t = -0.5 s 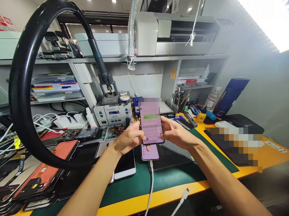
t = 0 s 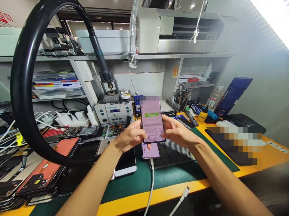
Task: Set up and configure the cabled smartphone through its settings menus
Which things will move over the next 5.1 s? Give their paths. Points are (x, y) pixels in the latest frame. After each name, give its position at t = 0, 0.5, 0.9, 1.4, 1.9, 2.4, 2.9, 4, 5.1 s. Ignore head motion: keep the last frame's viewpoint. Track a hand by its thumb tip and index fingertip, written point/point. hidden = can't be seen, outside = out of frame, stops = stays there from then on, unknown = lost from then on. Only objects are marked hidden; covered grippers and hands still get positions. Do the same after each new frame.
left hand: (149, 138)/(158, 120) (151, 138)/(159, 121) (151, 137)/(159, 121) (149, 133)/(157, 118) (148, 126)/(157, 118) (148, 131)/(156, 119) (148, 130)/(156, 119) (150, 133)/(157, 119) (149, 131)/(156, 119)
right hand: (164, 137)/(151, 117) (163, 137)/(151, 117) (163, 137)/(151, 118) (163, 137)/(151, 117) (163, 137)/(151, 117) (163, 137)/(151, 118) (163, 137)/(151, 118) (158, 130)/(152, 118) (160, 132)/(152, 119)

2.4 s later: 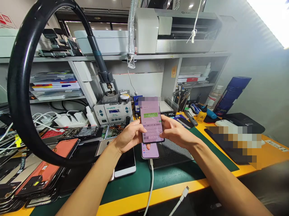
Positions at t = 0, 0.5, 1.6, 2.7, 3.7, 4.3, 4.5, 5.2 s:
left hand: (147, 131)/(155, 119) (147, 131)/(155, 119) (149, 134)/(156, 119) (148, 131)/(155, 119) (147, 128)/(156, 118) (153, 134)/(156, 120) (153, 135)/(157, 120) (148, 130)/(155, 118)
right hand: (161, 137)/(150, 118) (162, 137)/(150, 118) (157, 130)/(151, 118) (159, 132)/(151, 119) (159, 132)/(151, 118) (160, 133)/(151, 118) (157, 130)/(151, 118) (158, 131)/(150, 118)

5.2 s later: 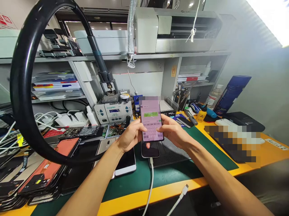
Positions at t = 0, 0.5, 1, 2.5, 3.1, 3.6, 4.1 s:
right hand: (158, 130)/(150, 117) (160, 132)/(150, 117) (160, 132)/(150, 116) (163, 136)/(149, 117) stops

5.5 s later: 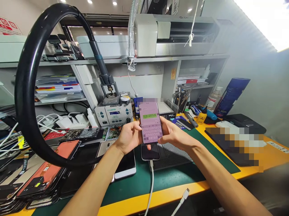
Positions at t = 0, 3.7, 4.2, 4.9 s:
white-edged smartphone with charging cable: (151, 151) (151, 151) (154, 147) (165, 134)
left hand: (142, 128)/(156, 118) (151, 129)/(151, 124) (163, 149)/(148, 132) (172, 133)/(157, 114)

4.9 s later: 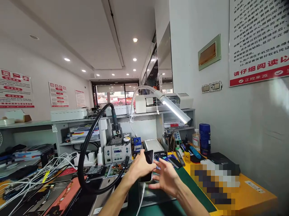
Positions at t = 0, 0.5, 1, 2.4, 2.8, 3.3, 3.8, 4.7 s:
white-edged smartphone with charging cable: (147, 166) (145, 159) (145, 155) (139, 158) stops
left hand: (153, 165)/(145, 152) (151, 159)/(145, 149) (143, 159)/(142, 158) (134, 151)/(143, 153) (133, 151)/(144, 153) stops
right hand: (158, 158)/(151, 161) (149, 151)/(141, 155) (146, 148)/(140, 151) (140, 162)/(140, 157) (143, 165)/(140, 158) (143, 169)/(138, 157) (141, 164)/(139, 159) (141, 161)/(139, 160)

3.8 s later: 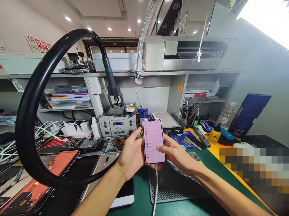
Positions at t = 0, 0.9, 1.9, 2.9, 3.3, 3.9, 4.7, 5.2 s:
white-edged smartphone with charging cable: (154, 141) (154, 142) (154, 141) (156, 141) (154, 139) (162, 149) (156, 142) (156, 142)
left hand: (142, 128)/(161, 135) (142, 128)/(161, 135) (142, 127)/(162, 134) (150, 166)/(164, 141) (145, 158)/(158, 139) (151, 154)/(166, 145) (145, 142)/(161, 135) (145, 140)/(162, 136)
right hand: (155, 148)/(152, 140) (156, 145)/(151, 140) (158, 157)/(151, 141) (161, 145)/(152, 137) (164, 163)/(149, 138) (161, 138)/(161, 132) (164, 150)/(154, 136) (164, 154)/(153, 136)

